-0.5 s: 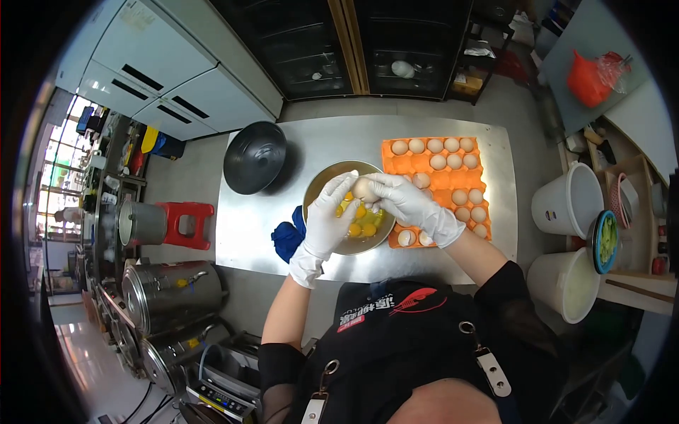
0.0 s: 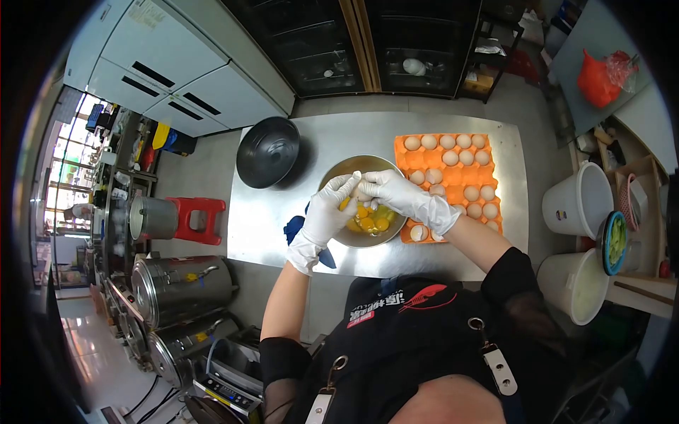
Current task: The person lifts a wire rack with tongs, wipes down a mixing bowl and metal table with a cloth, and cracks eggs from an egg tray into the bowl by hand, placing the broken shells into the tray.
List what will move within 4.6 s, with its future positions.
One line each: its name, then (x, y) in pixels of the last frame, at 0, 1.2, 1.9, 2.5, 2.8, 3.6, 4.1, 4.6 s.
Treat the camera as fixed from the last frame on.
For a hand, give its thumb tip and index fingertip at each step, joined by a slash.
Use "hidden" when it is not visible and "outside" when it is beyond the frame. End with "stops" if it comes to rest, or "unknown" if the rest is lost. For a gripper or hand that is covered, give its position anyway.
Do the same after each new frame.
brown egg (shell): (361, 191) (345, 170) (374, 196) (423, 183) stops
brown egg (shell): (450, 158) (450, 158) (450, 158) (453, 156) (450, 156) (398, 175) (363, 197) (355, 194)
left hand: (354, 200)/(359, 175) (332, 191)/(337, 168) (372, 210)/(364, 175) (363, 187)/(353, 165) (345, 195)/(336, 180) (369, 206)/(363, 182) (355, 206)/(357, 184) (348, 204)/(351, 182)
right hand: (358, 184)/(353, 192) (355, 176)/(340, 153) (382, 195)/(371, 188) (453, 157)/(451, 151) (454, 162)/(452, 159) (405, 178)/(394, 166) (362, 196)/(355, 198) (358, 194)/(350, 195)

